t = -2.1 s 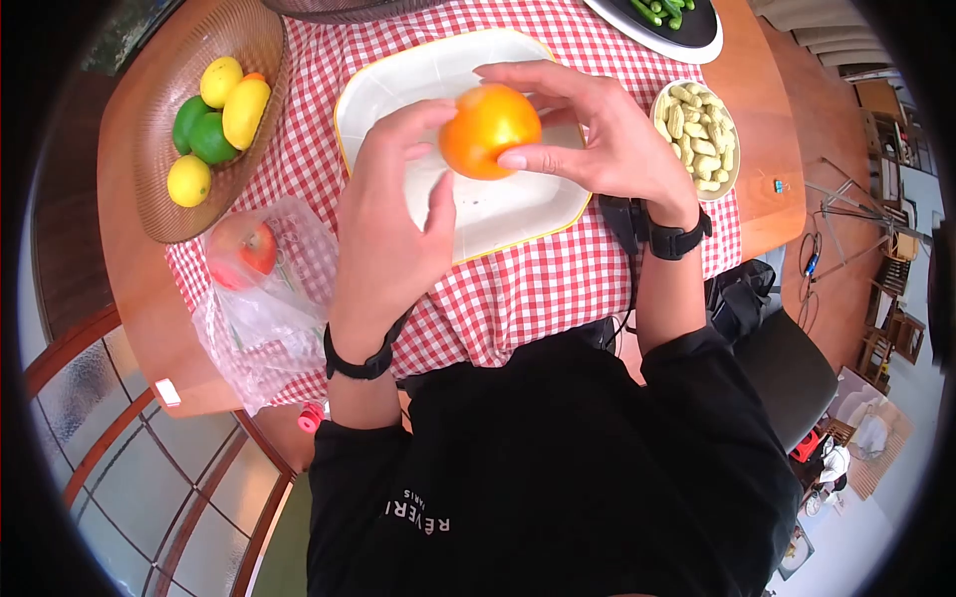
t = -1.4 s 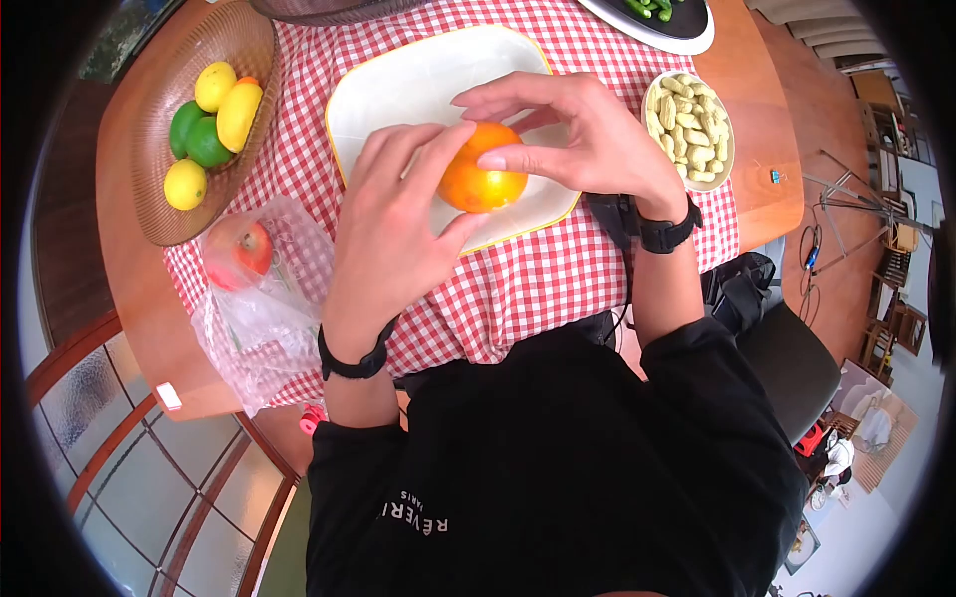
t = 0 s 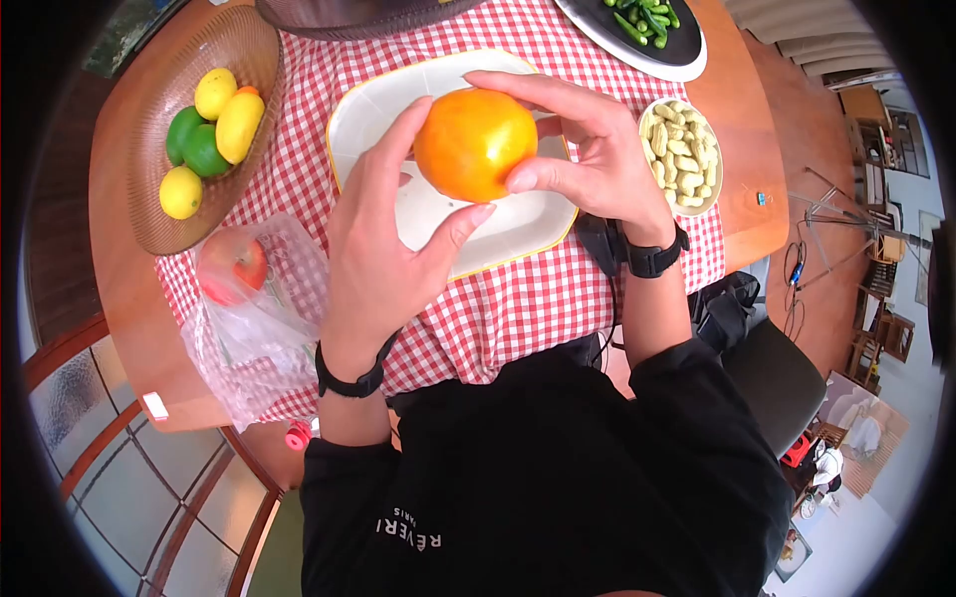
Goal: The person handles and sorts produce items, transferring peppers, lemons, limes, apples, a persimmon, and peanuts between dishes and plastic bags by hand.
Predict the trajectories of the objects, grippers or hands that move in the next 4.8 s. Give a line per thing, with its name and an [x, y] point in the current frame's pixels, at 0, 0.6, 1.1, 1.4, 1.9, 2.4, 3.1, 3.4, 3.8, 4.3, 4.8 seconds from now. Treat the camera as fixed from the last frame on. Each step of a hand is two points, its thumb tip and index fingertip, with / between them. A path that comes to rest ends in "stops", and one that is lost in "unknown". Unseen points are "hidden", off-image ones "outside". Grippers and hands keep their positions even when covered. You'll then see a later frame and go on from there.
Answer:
orange persimmon: [475, 145] [461, 151] [465, 157] [469, 166] [452, 171] [274, 285] [256, 310] hidden hidden hidden hidden
left hand: [483, 212]/[432, 109] [467, 205]/[427, 105] [471, 210]/[424, 110] [466, 204]/[427, 127] [475, 230]/[436, 130] [287, 336]/[284, 288] [298, 337]/[299, 317] [275, 310]/[277, 297] [365, 274]/[354, 241] outside outside
right hand: [497, 193]/[477, 88] [502, 174]/[475, 100] [512, 185]/[482, 106] [494, 215]/[467, 107] [498, 164]/[486, 90] [536, 107]/[524, 94] [535, 115]/[520, 98] [538, 115]/[522, 99] [533, 114]/[517, 100] [533, 112]/[522, 101] [543, 109]/[532, 104]

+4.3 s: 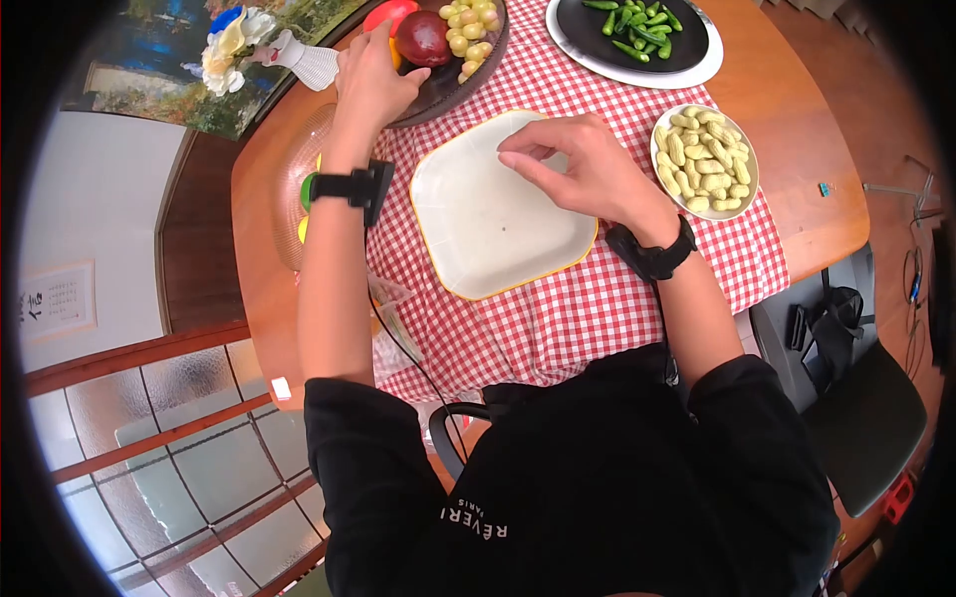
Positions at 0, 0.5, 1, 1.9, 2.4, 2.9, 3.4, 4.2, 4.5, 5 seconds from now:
dark red apple: [424, 39] [407, 40] [485, 197] [489, 207] stops
left hand: [422, 63]/[389, 17] [424, 65]/[393, 14] [497, 236]/[466, 162] [483, 240]/[473, 197] [480, 245]/[477, 203] [499, 258]/[468, 186] [486, 241]/[475, 193] [493, 247]/[475, 185] [489, 240]/[468, 186] [476, 238]/[473, 190]
right hand: [507, 160]/[506, 153] [512, 157]/[513, 154] [508, 183]/[509, 163] [500, 207]/[494, 171] [521, 183]/[494, 153] [514, 230]/[484, 179] [510, 238]/[483, 180] [502, 220]/[479, 169] [504, 221]/[481, 177] [503, 231]/[485, 181]

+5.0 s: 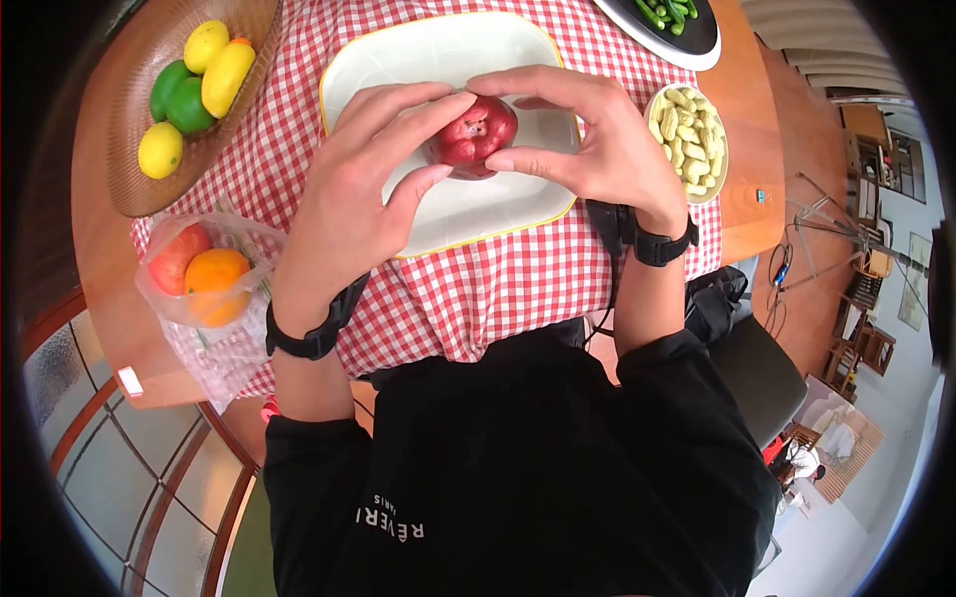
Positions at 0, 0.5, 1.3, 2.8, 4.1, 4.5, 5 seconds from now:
dark red apple: [472, 136] [476, 132] [475, 134] [467, 120] [453, 125] [466, 128] [453, 122]
left hand: [436, 169]/[468, 97] [432, 168]/[476, 114] [451, 163]/[444, 103] [440, 174]/[451, 74] [439, 176]/[462, 85] [444, 178]/[463, 83] [434, 167]/[435, 78]
right hand: [493, 167]/[481, 89] [493, 168]/[478, 86] [495, 170]/[473, 89] [496, 160]/[476, 68] [506, 149]/[478, 81] [498, 155]/[479, 80] [514, 126]/[498, 83]

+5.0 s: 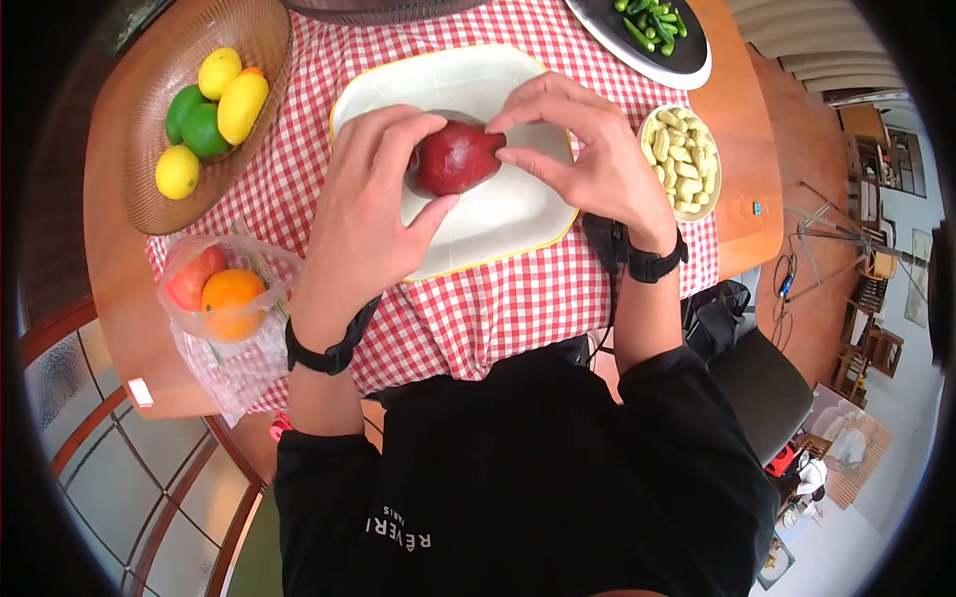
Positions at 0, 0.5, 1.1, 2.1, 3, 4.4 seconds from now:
dark red apple: [454, 155] [448, 149] [457, 156] [451, 157] [463, 156] [473, 166]
left hand: [438, 196]/[436, 115] [435, 196]/[444, 100] [447, 209]/[452, 98] [446, 197]/[460, 114] [448, 199]/[457, 113] [446, 212]/[461, 122]
right hand: [511, 157]/[494, 118] [508, 156]/[487, 116] [496, 177]/[483, 116] [496, 165]/[486, 113] [502, 161]/[488, 111] [509, 164]/[484, 116]

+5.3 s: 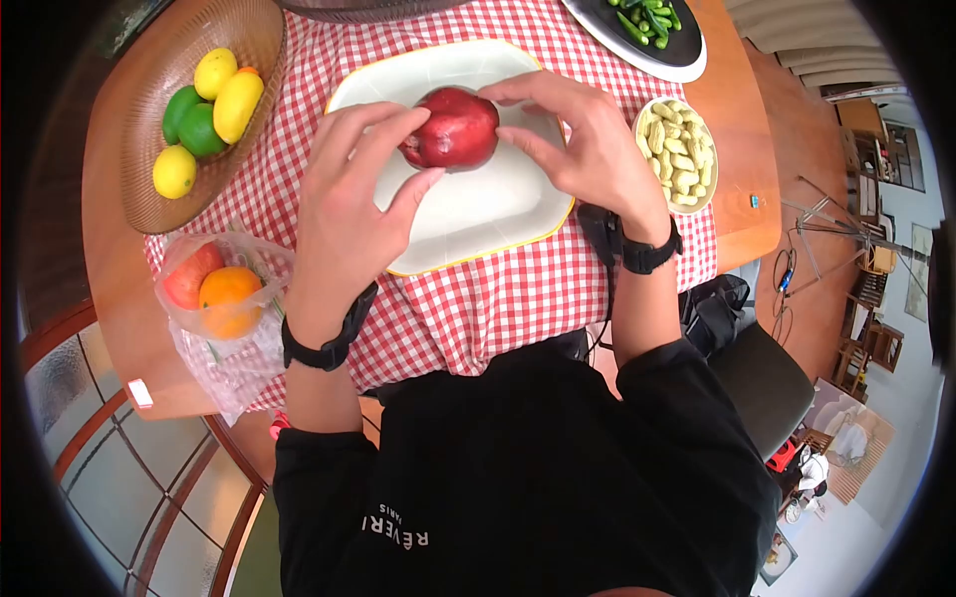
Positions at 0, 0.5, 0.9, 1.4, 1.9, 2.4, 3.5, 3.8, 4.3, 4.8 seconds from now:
dark red apple: [450, 130] [468, 134] [465, 142] [466, 141] [479, 150] [470, 167] [379, 173] [242, 310] [239, 244] [246, 249]
clear zip-top plastic bag: [223, 288] [223, 288] [223, 288] [223, 288] [223, 288] [223, 288] [223, 288] [223, 288] [223, 288] [243, 274]
left hand: [421, 172]/[426, 112] [441, 194]/[467, 125] [436, 195]/[462, 121] [435, 191]/[450, 123] [438, 194]/[432, 156] [457, 219]/[463, 115] [402, 219]/[358, 144] [279, 338]/[205, 291] [220, 297]/[211, 233] [289, 319]/[270, 255]
right hand: [507, 132]/[491, 95] [489, 158]/[484, 94] [491, 172]/[474, 98] [496, 156]/[478, 98] [501, 132]/[491, 89] [507, 125]/[496, 82] [523, 112]/[506, 80] [525, 115]/[512, 85] [546, 104]/[529, 78] [542, 104]/[525, 76]

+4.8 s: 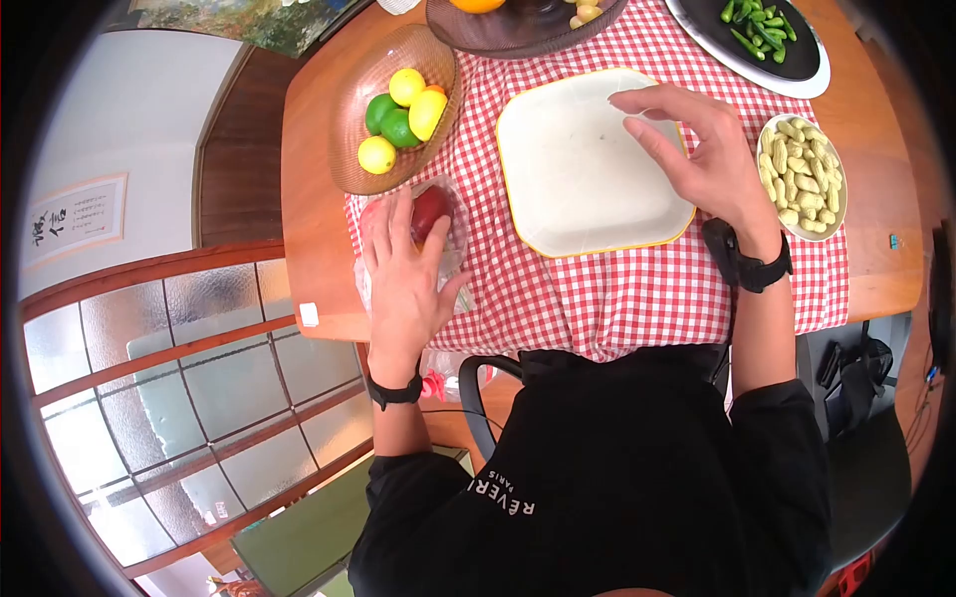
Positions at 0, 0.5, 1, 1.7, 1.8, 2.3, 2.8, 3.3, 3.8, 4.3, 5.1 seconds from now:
orange persimmon: hidden hidden hidden [376, 262] [367, 265] [329, 268] [304, 264] [278, 116] outside outside outside
dark red apple: [427, 213] [425, 208] [425, 208] [383, 218] [367, 212] [311, 201] [279, 192] [216, 27] outside [496, 20] [500, 15]
clear zip-top plastic bag: [423, 231] [417, 224] [411, 221] [387, 236] [371, 232] [325, 228] [304, 223] [308, 69] outside outside outside
pinkish-red apple: [373, 218] [373, 218] hidden hidden hidden [351, 223] [339, 222] [363, 21] outside outside outside
left hand: [452, 271]/[444, 221] [451, 262]/[439, 220] [420, 249]/[419, 241] [352, 260]/[358, 239] [336, 254]/[339, 241] [277, 244]/[272, 237] [235, 238]/[231, 229] [166, 128]/[157, 123] [483, 8]/[482, 2] [438, 13]/outside outside
right hand: [632, 122]/[619, 99] [635, 122]/[622, 99] [637, 120]/[624, 98] [634, 121]/[622, 102] [633, 119]/[621, 101] [634, 122]/[621, 101] [633, 125]/[620, 104] [549, 132]/[506, 68] outside outside outside

